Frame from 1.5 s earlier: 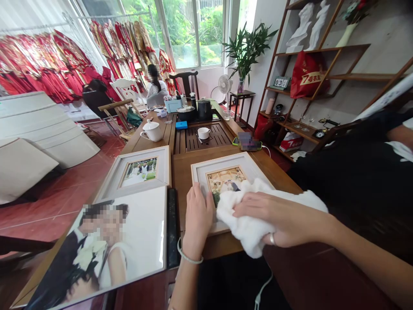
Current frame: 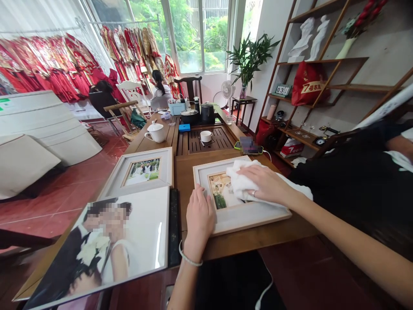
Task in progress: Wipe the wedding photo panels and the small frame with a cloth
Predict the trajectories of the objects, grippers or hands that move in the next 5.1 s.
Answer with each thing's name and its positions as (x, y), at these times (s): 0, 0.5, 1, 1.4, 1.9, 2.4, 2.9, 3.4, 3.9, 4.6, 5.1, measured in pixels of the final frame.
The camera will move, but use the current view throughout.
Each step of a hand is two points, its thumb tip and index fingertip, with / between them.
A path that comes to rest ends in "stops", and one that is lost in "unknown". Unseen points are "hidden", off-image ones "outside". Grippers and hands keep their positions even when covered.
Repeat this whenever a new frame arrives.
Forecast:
white cloth: (255, 181) (228, 185) (273, 203) (262, 173) (232, 189) (280, 190) (241, 171) (232, 200) (270, 190) (232, 187) (274, 189)
left hand: (207, 197)/(207, 191) (207, 194)/(205, 189) (209, 192)/(203, 188) (209, 194)/(204, 188) (208, 193)/(204, 187) (209, 194)/(205, 189) (208, 192)/(204, 188) (200, 186)/(201, 186) (203, 196)/(201, 183) stops
right hand: (247, 189)/(236, 175) (223, 198)/(206, 185) (276, 212)/(248, 201) (250, 178)/(239, 167) (228, 202)/(210, 189) (276, 196)/(252, 185) (226, 178)/(217, 162) (233, 218)/(212, 204) (268, 194)/(250, 182) (223, 201)/(209, 190) (269, 197)/(248, 186)

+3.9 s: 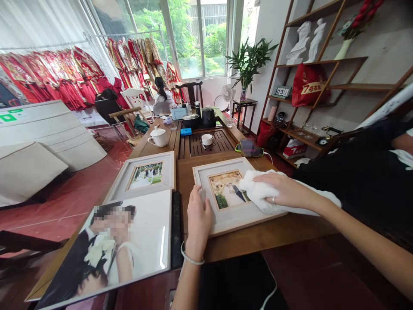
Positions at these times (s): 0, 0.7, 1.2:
white cloth: (271, 191) (233, 189) (275, 190)
right hand: (269, 196)/(251, 184) (225, 203)/(210, 192) (270, 198)/(249, 188)

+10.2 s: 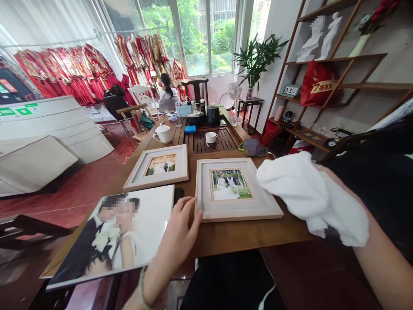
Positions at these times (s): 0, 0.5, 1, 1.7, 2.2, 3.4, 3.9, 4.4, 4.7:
white cloth: hidden (256, 175) (253, 173) (260, 177) (216, 164) (265, 196) (247, 164) (248, 183) (255, 171)
left hand: (199, 209)/(197, 198) (201, 193)/(197, 187) (202, 188)/(203, 178) (203, 192)/(204, 179) stops

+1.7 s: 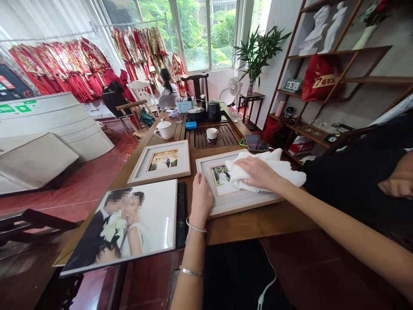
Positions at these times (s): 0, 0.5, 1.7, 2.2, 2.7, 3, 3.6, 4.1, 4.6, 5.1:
white cloth: (261, 171) (217, 159) (266, 189) (248, 159) (250, 177) (257, 165) (227, 174) (239, 194) (274, 191) (264, 163)
left hand: (205, 186)/(206, 173) (204, 187)/(204, 171) (204, 185)/(204, 172) (204, 186)/(204, 171) (204, 186)/(204, 172) (205, 186)/(204, 173) (198, 166)/(200, 167) (211, 170)/(212, 176) (206, 193)/(204, 174) (201, 193)/(204, 176)
right hand: (239, 178)/(231, 166) (202, 166)/(199, 155) (261, 208)/(240, 196) (237, 158)/(234, 146) (240, 192)/(226, 184) (251, 163)/(245, 152) (214, 184)/(203, 181) (236, 222)/(219, 226) (285, 202)/(256, 187) (261, 160)/(255, 149)

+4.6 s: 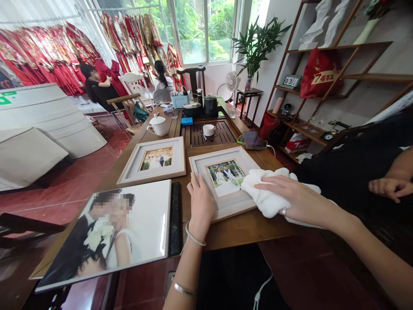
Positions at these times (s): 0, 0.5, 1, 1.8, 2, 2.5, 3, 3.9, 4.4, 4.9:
white cloth: (274, 193) (264, 162) (246, 170) (251, 155) (250, 152) (255, 174) (241, 159) (244, 152) (208, 158) (223, 174)
left hand: (202, 194)/(200, 174) (197, 194)/(200, 176) (198, 194)/(201, 175) (197, 194)/(202, 178) (197, 194)/(202, 178) (197, 193)/(202, 178) (198, 193)/(203, 179) (198, 194)/(203, 176) (200, 192)/(203, 175) (195, 176)/(197, 175)
right hand: (286, 205)/(255, 188) (260, 159)/(254, 148) (238, 186)/(225, 174) (235, 158)/(234, 146) (226, 163)/(223, 152) (242, 191)/(231, 179) (224, 174)/(217, 162) (222, 159)/(218, 151) (213, 172)/(198, 170) (222, 196)/(203, 190)

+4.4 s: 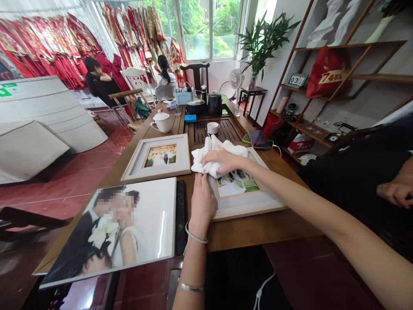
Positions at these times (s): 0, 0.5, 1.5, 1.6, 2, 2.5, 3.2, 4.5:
white cloth: (214, 156) (230, 173) (284, 191) (279, 187) (258, 167) (274, 181) (271, 162) (239, 181)
left hand: (205, 191)/(209, 173) (201, 175)/(202, 173) (204, 192)/(207, 177) (205, 193)/(208, 177) (205, 193)/(208, 178) (205, 198)/(210, 178) (205, 200)/(211, 179) (208, 194)/(216, 178)
right hand: (218, 170)/(203, 168) (228, 195)/(210, 188) (291, 211)/(265, 200) (287, 197)/(266, 184) (252, 170)/(239, 161) (269, 194)/(246, 184) (263, 162)/(258, 150) (243, 204)/(223, 182)

